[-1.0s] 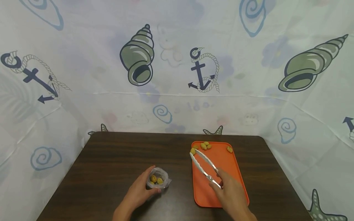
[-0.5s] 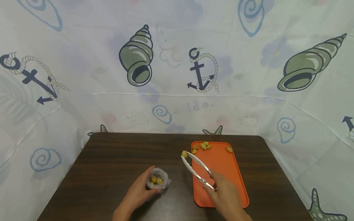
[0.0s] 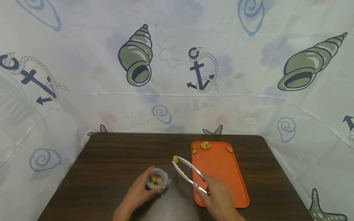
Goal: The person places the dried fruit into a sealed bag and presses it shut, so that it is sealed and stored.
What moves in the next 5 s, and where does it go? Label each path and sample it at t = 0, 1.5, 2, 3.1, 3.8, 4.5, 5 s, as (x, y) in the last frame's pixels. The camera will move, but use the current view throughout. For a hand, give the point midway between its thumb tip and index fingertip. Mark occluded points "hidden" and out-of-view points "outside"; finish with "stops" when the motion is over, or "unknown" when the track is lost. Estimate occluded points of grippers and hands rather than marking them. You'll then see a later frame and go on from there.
metal tongs: (193, 177) (180, 188) (181, 187) (202, 172) (207, 169) (207, 167) (206, 165)
yellow dried fruit: (175, 160) (160, 174) hidden hidden hidden hidden hidden
right hand: (193, 184) (181, 191) (181, 189) (202, 175) (206, 172) (206, 170) (205, 169)

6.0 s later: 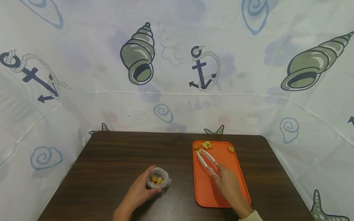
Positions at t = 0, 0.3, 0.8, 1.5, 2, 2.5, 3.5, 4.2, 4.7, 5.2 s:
metal tongs: (211, 168) (210, 168) (207, 170) (202, 175) (194, 177) (189, 182) (186, 183) (197, 175) (204, 172) (207, 168)
small yellow dried fruit: (200, 151) (197, 150) (193, 151) (186, 154) (178, 158) (170, 163) hidden hidden hidden hidden
right hand: (210, 171) (208, 172) (205, 174) (201, 178) (194, 181) (188, 183) (186, 187) (197, 180) (202, 176) (206, 171)

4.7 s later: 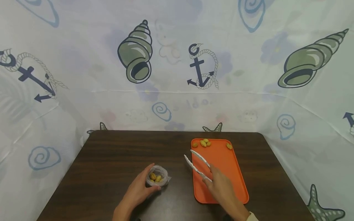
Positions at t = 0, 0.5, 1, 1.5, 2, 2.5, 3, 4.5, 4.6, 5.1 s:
metal tongs: (202, 169) (206, 166) (209, 162) (210, 160) (212, 157) (212, 156) (212, 157) (207, 163) (207, 163) (203, 165)
large yellow dried fruit: (203, 144) (203, 144) (203, 144) (203, 144) (203, 144) (203, 144) (204, 143) (194, 143) (193, 143) (188, 147)
right hand: (200, 173) (205, 169) (208, 165) (209, 162) (212, 161) (211, 159) (212, 160) (205, 168) (204, 168) (202, 170)

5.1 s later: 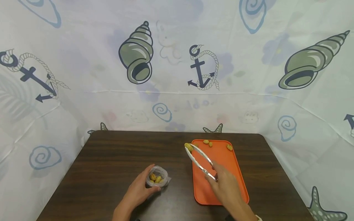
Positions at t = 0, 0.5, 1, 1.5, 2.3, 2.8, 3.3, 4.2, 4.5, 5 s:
metal tongs: (204, 166) (200, 170) (196, 173) (189, 177) (181, 183) (179, 184) (187, 178) (206, 170) (208, 166) (211, 162)
large yellow dried fruit: (189, 147) (184, 151) (179, 154) (172, 160) (162, 168) (157, 175) (157, 175) hidden hidden hidden
right hand: (202, 171) (199, 174) (196, 175) (190, 180) (182, 184) (180, 185) (188, 182) (205, 172) (208, 169) (210, 165)

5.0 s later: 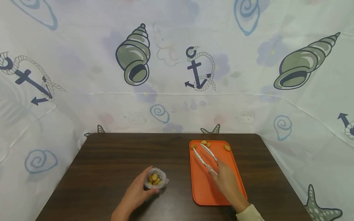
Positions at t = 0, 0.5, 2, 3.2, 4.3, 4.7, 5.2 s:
metal tongs: (209, 163) (206, 159) (207, 160) (207, 166) (194, 172) (189, 175) (182, 180)
brownish yellow dried fruit: (193, 146) (193, 146) (196, 146) (193, 148) (179, 154) (173, 158) (164, 164)
right hand: (207, 166) (205, 162) (206, 163) (205, 170) (196, 175) (191, 178) (183, 182)

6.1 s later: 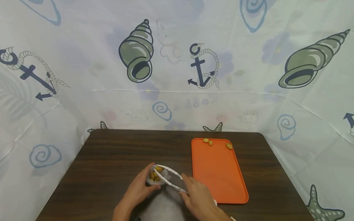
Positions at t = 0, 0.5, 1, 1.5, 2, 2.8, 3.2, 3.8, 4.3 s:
metal tongs: (175, 182) (180, 178) (193, 172) (205, 166) (213, 162) (217, 156) (217, 154) (219, 155) (222, 159)
right hand: (176, 183) (182, 180) (194, 174) (204, 169) (212, 166) (215, 162) (215, 162) (219, 161) (221, 167)

